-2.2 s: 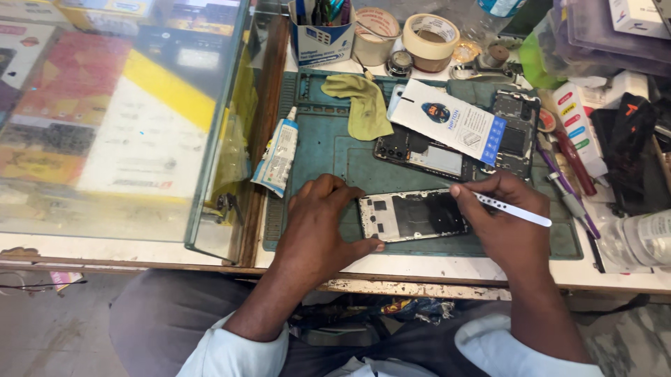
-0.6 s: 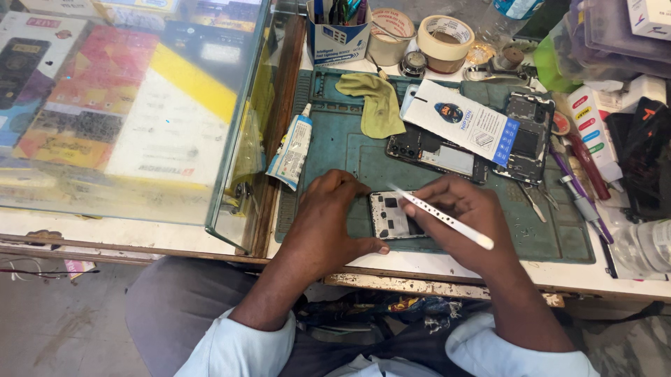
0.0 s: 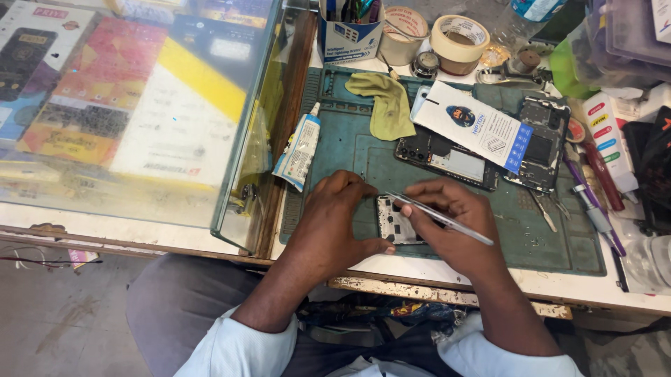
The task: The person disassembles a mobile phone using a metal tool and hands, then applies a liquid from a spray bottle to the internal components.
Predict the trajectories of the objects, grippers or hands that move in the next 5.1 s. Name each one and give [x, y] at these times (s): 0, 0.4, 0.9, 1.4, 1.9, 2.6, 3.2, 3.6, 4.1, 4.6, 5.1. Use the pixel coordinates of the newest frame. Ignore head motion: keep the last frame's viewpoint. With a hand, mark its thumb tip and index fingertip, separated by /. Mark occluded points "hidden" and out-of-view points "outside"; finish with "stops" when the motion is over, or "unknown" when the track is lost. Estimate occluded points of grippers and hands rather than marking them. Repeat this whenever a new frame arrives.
metal tweezers: [440, 218] [436, 220] [433, 218] [438, 213] [442, 215] [439, 218] [434, 224] [430, 228] [427, 231] [436, 233] [440, 232]
right hand: [405, 210]/[405, 198] [401, 213]/[400, 207] [398, 211]/[396, 204] [403, 206]/[403, 201] [401, 212]/[402, 207] [401, 213]/[401, 209] [400, 216]/[401, 208] [401, 218]/[405, 213] [398, 218]/[403, 214] [400, 226]/[406, 222] [402, 224]/[410, 222]

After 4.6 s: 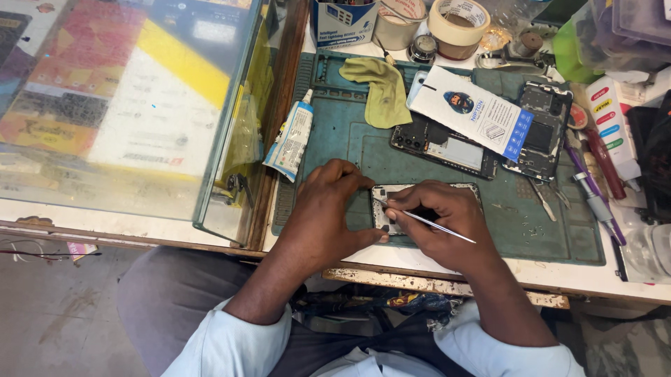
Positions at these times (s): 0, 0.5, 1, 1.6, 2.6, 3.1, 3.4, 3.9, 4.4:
metal tweezers: [428, 222] [432, 222] [432, 222] [432, 221] [431, 218] [431, 224] [436, 230] [450, 228] [425, 257]
clear spray bottle: [649, 249] [649, 249] [649, 249] [649, 249] [649, 249] [649, 249] [649, 249] [649, 249] outside
right hand: [392, 215]/[397, 212] [393, 213]/[402, 212] [392, 214]/[402, 213] [390, 213]/[400, 211] [391, 210]/[401, 210] [393, 218]/[400, 211] [398, 227]/[404, 219] [406, 212]/[412, 208] outside

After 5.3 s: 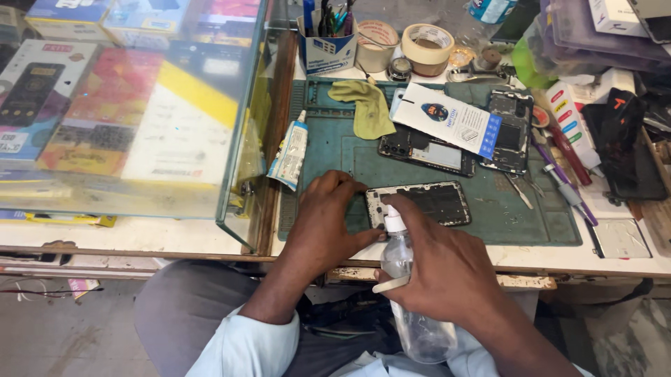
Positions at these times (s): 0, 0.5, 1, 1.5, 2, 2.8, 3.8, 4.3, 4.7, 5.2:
metal tweezers: [392, 284] [389, 250] [396, 270] [422, 297] [425, 305] [492, 286] [475, 233] [442, 234] [498, 233] [565, 232]
clear spray bottle: [415, 293] [418, 270] [425, 285] [446, 308] [448, 317] [509, 312] [501, 259] [470, 254] [668, 221] outside
right hand: [373, 277]/[388, 186] [390, 265]/[395, 170] [393, 274]/[387, 181] [408, 300]/[418, 205] [408, 303]/[416, 214] [463, 289]/[480, 210] [459, 247]/[472, 170] [430, 250]/[430, 161] [627, 214]/outside outside

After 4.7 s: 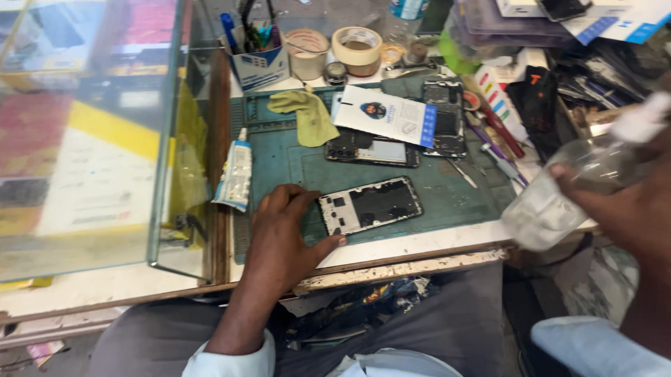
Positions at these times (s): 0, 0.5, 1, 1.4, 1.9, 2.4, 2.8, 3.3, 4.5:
black and silver phone frame: [370, 206] [376, 204] [378, 197] [373, 193] [375, 188] [375, 186] [378, 187] stops
metal tweezers: [447, 216] [507, 204] [563, 193] [407, 202] [385, 200] [384, 199] [379, 199] [385, 200] [517, 160]
clear spray bottle: [582, 180] [618, 170] [532, 168] stops
left hand: [338, 243]/[317, 193] [345, 241]/[322, 191] [350, 233]/[326, 185] [344, 230]/[322, 180] [341, 225]/[326, 177] [339, 222]/[323, 175] [343, 223]/[326, 178] [342, 224]/[325, 179] [338, 227]/[324, 183]
right hand: [554, 179]/[609, 131] [595, 178]/[648, 158] [572, 167]/[540, 167] [383, 198]/[378, 179] [360, 204]/[354, 195] [355, 200]/[354, 193] [352, 198]/[351, 190] [356, 202]/[356, 195] [476, 163]/[476, 159]

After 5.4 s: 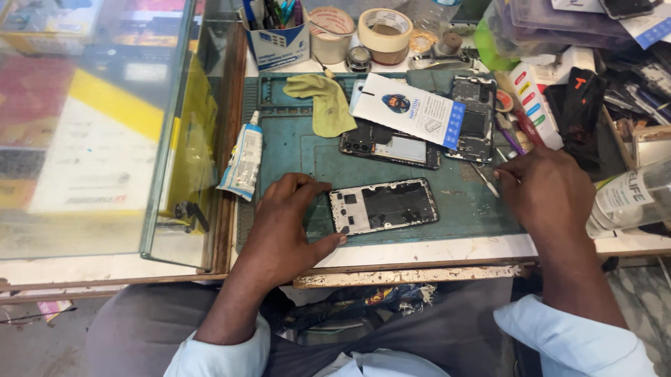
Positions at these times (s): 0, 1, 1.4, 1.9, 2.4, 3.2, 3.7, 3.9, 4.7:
black and silver phone frame: [383, 207] [373, 204] [376, 205] [381, 222] [389, 224] [388, 224] [385, 228] stops
small metal blade: [501, 157] [414, 179] [410, 187] [403, 201] [346, 237] [344, 238] [365, 218] hidden hidden
left hand: [339, 242]/[326, 186] [337, 242]/[316, 192] [345, 251]/[324, 191] [347, 246]/[347, 220] [350, 253]/[356, 235] [349, 253]/[355, 233] [349, 257]/[352, 233] stops
right hand: [499, 176]/[504, 168] [421, 183]/[418, 169] [414, 194]/[416, 174] [410, 206]/[411, 195] [355, 241]/[357, 232] [351, 242]/[363, 242] [371, 219]/[380, 218] [382, 211]/[388, 212] [392, 195]/[399, 194]

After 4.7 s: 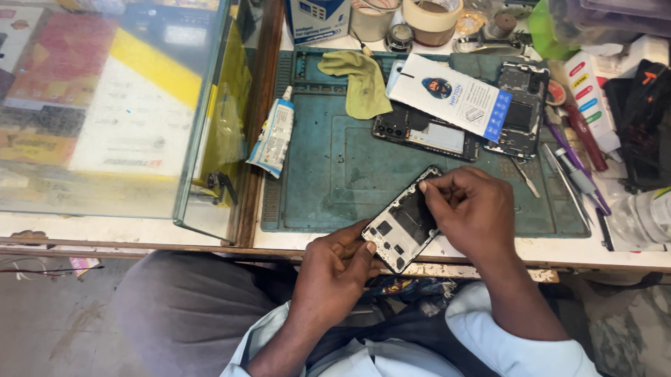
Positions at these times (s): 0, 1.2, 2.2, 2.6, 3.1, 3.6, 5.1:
right hand: [424, 185]/[430, 185] [402, 213]/[408, 211] [429, 181]/[434, 183] [431, 179]/[436, 181] [440, 169]/[444, 175] stops

